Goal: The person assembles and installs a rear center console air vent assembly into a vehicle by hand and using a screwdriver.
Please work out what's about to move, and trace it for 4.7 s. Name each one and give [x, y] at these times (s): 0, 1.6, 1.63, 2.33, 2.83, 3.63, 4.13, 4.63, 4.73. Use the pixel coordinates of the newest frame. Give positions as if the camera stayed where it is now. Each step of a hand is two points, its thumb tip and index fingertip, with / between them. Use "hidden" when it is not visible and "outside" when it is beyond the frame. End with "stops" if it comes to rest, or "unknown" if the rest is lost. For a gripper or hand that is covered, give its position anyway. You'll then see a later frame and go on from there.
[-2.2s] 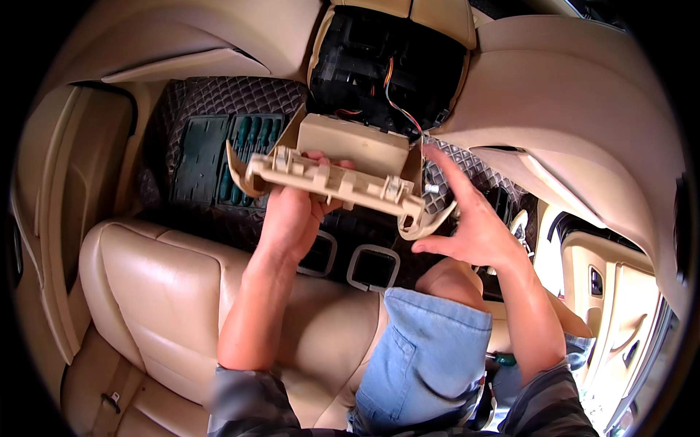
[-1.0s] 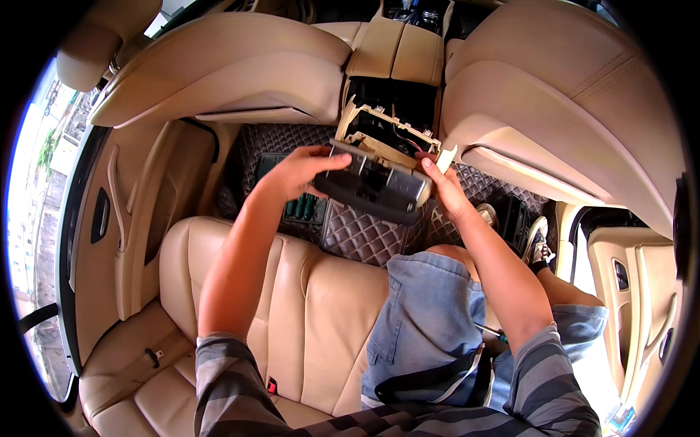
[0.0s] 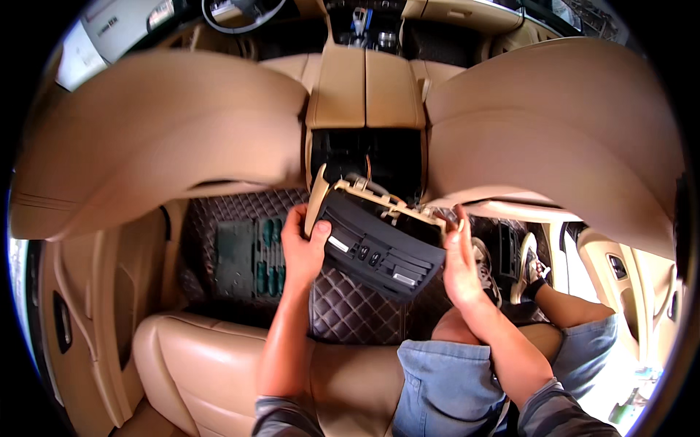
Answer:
beige console trim panel: [372, 197] [389, 200] [389, 199] [387, 198] [384, 199] [353, 258] [365, 270] [370, 266] [371, 267]
black air vent assembly: [377, 247] [391, 220] [392, 219] [389, 220] [387, 220] [348, 290] [362, 313] stops
wiring harness with black connectors: [391, 217] [391, 217] [391, 217] [391, 217] [391, 217] [391, 217] [391, 217] [419, 229] [420, 232]
left hand: [332, 224]/[316, 208] [342, 253]/[321, 205] [343, 253]/[321, 205] [333, 242]/[322, 216] [329, 225]/[318, 206] [270, 210]/[289, 219] [330, 244]/[314, 227] [348, 247]/[354, 230] [348, 249]/[353, 234]
right hand: [460, 232]/[453, 210] [415, 272]/[447, 218] [415, 270]/[447, 219] [423, 256]/[439, 227] [435, 248]/[439, 227] [421, 304]/[411, 296] [434, 286]/[431, 279] [430, 251]/[430, 236] [434, 252]/[435, 243]

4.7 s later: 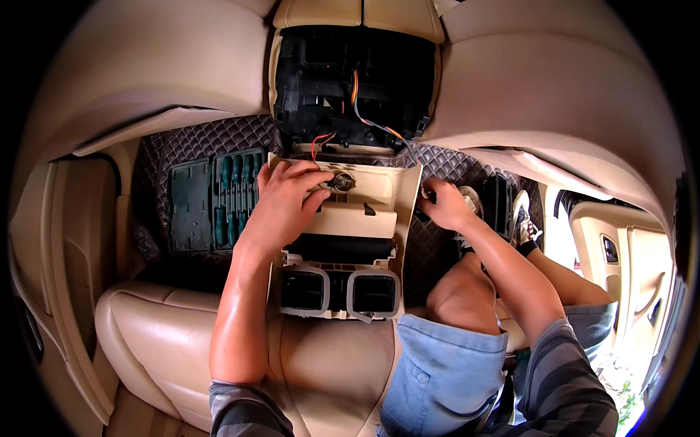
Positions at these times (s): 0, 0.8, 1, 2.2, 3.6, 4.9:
beige console trim panel: [350, 219] [347, 223] [343, 221] [337, 219] [316, 198] [320, 204]
black air vent assembly: [339, 280] [333, 279] [330, 277] [331, 278] [336, 261] [338, 264]
wiring harness with black connectors: [420, 177] [418, 183] [407, 175] [411, 167] [403, 177] [395, 163]
left hand: [320, 194]/[327, 174] [344, 186]/[339, 177] [336, 194]/[337, 181] [297, 194]/[274, 157] [241, 182]/[261, 180] [236, 186]/[255, 184]
right hand: [424, 199]/[425, 188] [403, 189]/[418, 191] [398, 189]/[411, 190] [394, 194]/[417, 194] [410, 214]/[400, 182] [442, 215]/[423, 174]

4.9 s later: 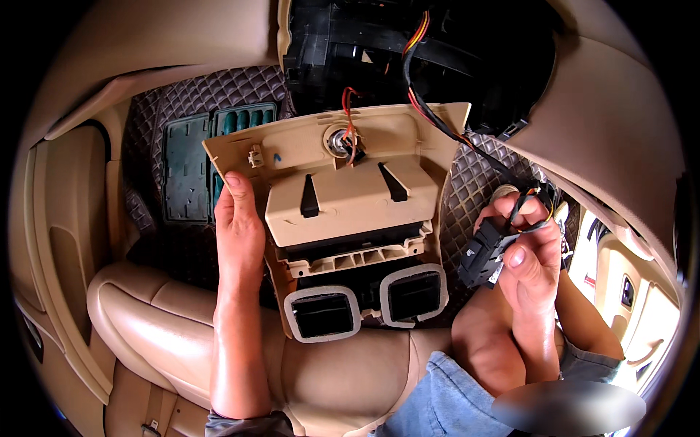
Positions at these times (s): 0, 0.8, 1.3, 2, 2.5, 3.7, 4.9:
beige console trim panel: [348, 199] [349, 195] [345, 178] [354, 188] [370, 200] [330, 236] [343, 251]
black air vent assembly: [363, 284] [366, 285] [353, 281] [406, 262] [405, 281] [368, 307] [389, 358]
wiring harness with black connectors: [505, 219] [481, 228] [368, 241] [444, 210] stops
left hand: [232, 170]/[261, 160] [246, 168]/[269, 166] [256, 158]/[280, 157] [266, 158]/[302, 175] [286, 162]/[303, 174] [246, 303]/[260, 221] [268, 334]/[283, 306]
right hand: [525, 288]/[513, 212] [453, 260]/[470, 205] [371, 268]/[347, 250] [425, 365]/[494, 251] [422, 381]/[436, 276] [362, 286]/[403, 284] unknown

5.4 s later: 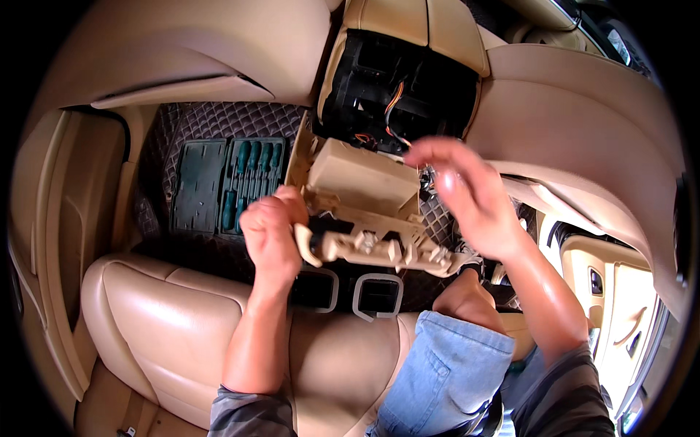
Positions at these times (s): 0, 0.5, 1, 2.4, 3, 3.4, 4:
beige console trim panel: [366, 202] [363, 192] [360, 196] [369, 194] [371, 188] [376, 202] [373, 156]
wiring harness with black connectors: [421, 164] [432, 180] [429, 187] [353, 188] [342, 197] [363, 167] [368, 221]
left hand: [276, 197]/[295, 232] [204, 195]/[268, 204] [214, 181]/[269, 207] [258, 183]/[283, 229] [273, 195]/[321, 189] [377, 219]/[361, 199] [376, 220]/[354, 206]
right hand: [431, 181]/[418, 153] [443, 192]/[449, 182] [425, 203]/[427, 199] [336, 211]/[350, 227] [360, 174]/[358, 189] [364, 190]/[401, 202] [409, 111]/[410, 101]

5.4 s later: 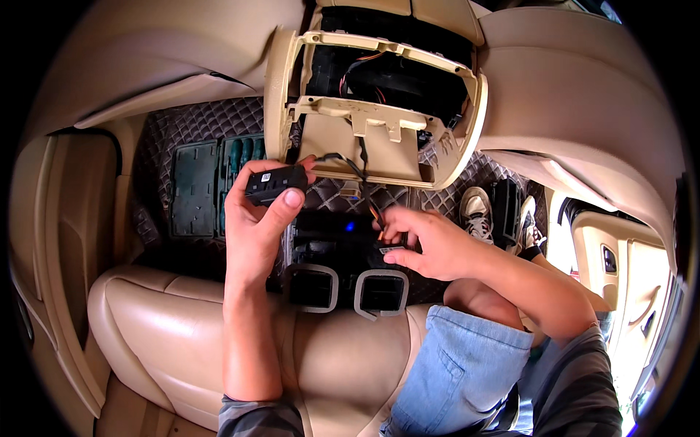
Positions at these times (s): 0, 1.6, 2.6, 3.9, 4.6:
black air vent assembly: [346, 262] [347, 263] [369, 249] [350, 118] [338, 143]
wiring harness with black connectors: [345, 186] [353, 216] [370, 165] hidden hidden
left hand: [299, 188]/[288, 169] [323, 225]/[317, 214] [322, 205]/[319, 187] [287, 241]/[320, 177] [239, 211]/[302, 151]
right hand: [389, 258]/[386, 230] [380, 239]/[384, 218] [412, 205]/[404, 186] [436, 108]/[414, 83] [418, 201]/[408, 160]

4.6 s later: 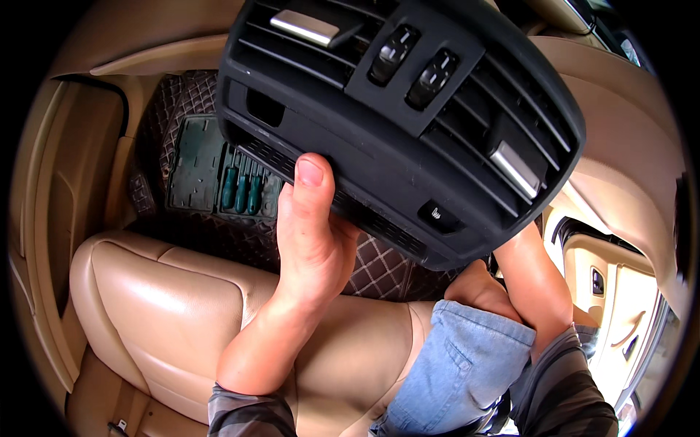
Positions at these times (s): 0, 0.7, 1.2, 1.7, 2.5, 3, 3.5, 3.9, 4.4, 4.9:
black air vent assembly: [396, 120] [418, 136] [395, 129] [400, 122] [386, 122] [387, 122] [387, 117] [390, 118] [417, 153] [375, 149]
left hand: [294, 163]/[348, 124] [327, 201]/[332, 133] [353, 201]/[319, 133] [344, 199]/[326, 134] [349, 188]/[324, 142] [337, 185]/[331, 138] [330, 179]/[347, 141] [335, 181]/[347, 140] [312, 185]/[379, 166] [294, 177]/[365, 156]
right hand: [445, 191]/[439, 153] [424, 190]/[415, 153] [455, 258]/[441, 204] [439, 302]/[447, 192] [444, 261]/[473, 149] [449, 266]/[496, 140] [421, 282]/[499, 147] [434, 272]/[503, 140] [399, 325]/[514, 196] [383, 297]/[415, 224]

